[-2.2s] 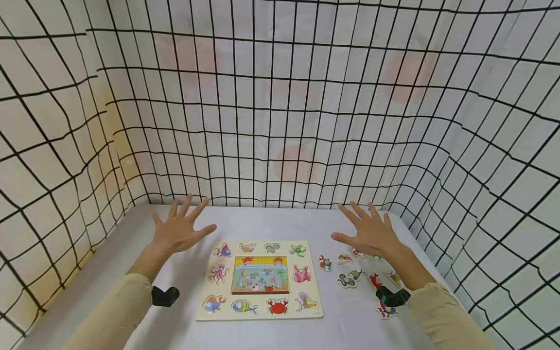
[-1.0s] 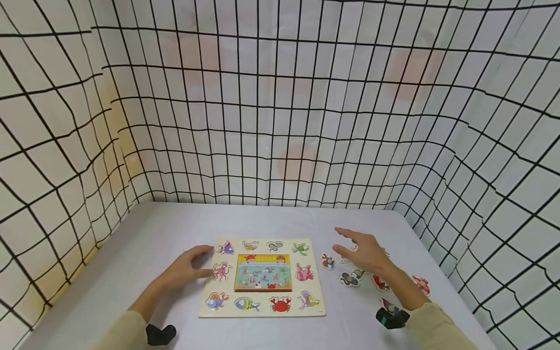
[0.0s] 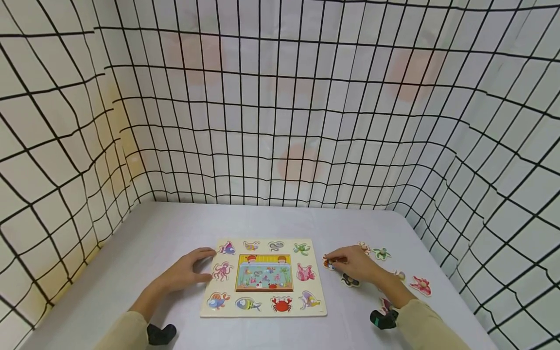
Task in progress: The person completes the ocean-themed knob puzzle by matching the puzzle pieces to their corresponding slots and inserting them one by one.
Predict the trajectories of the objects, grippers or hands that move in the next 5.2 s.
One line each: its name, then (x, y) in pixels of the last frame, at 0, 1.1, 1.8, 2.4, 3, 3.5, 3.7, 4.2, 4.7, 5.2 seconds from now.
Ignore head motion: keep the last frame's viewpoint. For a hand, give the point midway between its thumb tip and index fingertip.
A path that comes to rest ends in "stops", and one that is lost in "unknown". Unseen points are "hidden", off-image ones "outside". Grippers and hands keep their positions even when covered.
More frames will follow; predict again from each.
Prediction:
orange and blue hermit crab puzzle piece: (329, 262) (330, 261) (319, 254) (295, 254) hidden hidden hidden (217, 300) stops
right hand: (331, 260) (330, 258) (318, 253) (295, 255) (268, 263) (243, 276) (231, 286) (221, 300) (216, 301) (216, 302)

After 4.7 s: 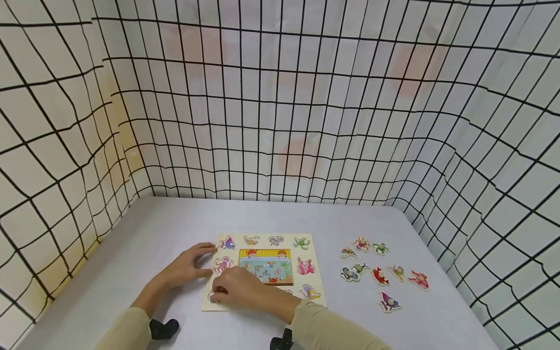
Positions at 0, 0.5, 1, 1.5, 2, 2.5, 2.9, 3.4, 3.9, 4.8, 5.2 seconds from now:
gray sea creature puzzle piece: (350, 274) (350, 274) (350, 274) (350, 274) (350, 274) (350, 274) (350, 274) (350, 274) (351, 273) (347, 266) (335, 253)
right hand: (218, 296) (217, 297) (222, 291) (243, 276) (264, 265) (290, 260) (317, 256) (342, 254) (352, 269) (347, 264) (336, 251)

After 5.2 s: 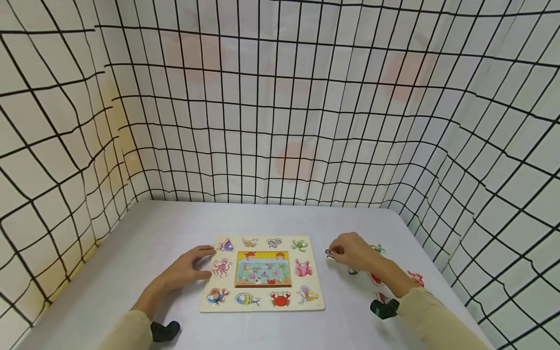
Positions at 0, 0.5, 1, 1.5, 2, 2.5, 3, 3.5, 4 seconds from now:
gray sea creature puzzle piece: (332, 254) (301, 242) (282, 241) (274, 243) stops
right hand: (333, 252) (304, 241) (285, 239) (276, 240) (276, 242) (276, 243) (276, 242) (287, 237) (301, 234)

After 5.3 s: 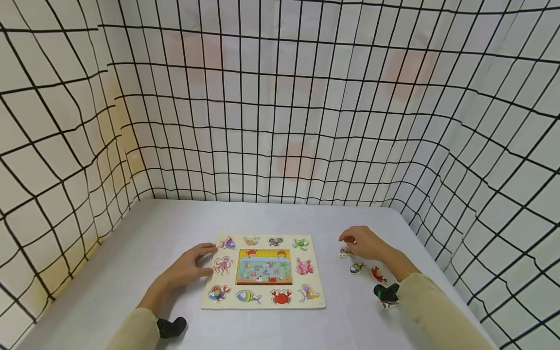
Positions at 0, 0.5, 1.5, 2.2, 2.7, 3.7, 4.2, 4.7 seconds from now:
small tan sea snail puzzle piece: (346, 252) (346, 252) (339, 241) (322, 234) (308, 234) (299, 234) (289, 234) (276, 236)
right hand: (346, 242) (347, 250) (341, 241) (326, 236) (311, 235) (302, 236) (293, 235) (280, 238)

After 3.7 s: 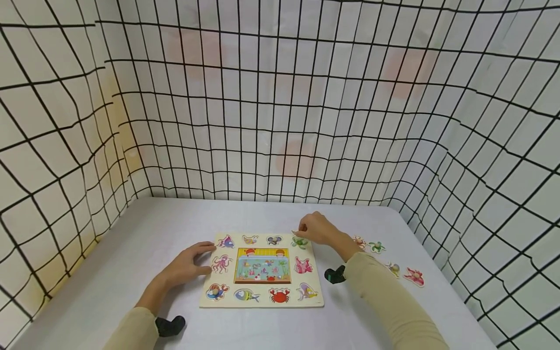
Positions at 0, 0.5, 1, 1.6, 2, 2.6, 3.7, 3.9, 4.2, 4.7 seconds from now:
small tan sea snail puzzle piece: (297, 232) (288, 232) (275, 235) (260, 234) (251, 237) stops
right hand: (301, 234) (292, 234) (279, 237) (265, 236) (257, 238) (253, 241) (251, 239) (252, 238) (253, 237) (260, 233)

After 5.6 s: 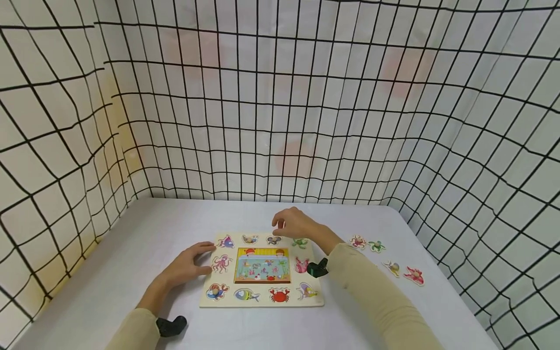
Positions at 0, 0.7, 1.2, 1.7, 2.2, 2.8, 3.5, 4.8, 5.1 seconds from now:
blue and yellow fish puzzle piece: (355, 265) (355, 265) (355, 265) (355, 265) (355, 265) (354, 266) (348, 262) (313, 257) (297, 259)
right hand: (277, 230) (297, 231) (312, 234) (327, 246) (345, 256) (354, 266) (350, 260) (316, 259) (301, 262)

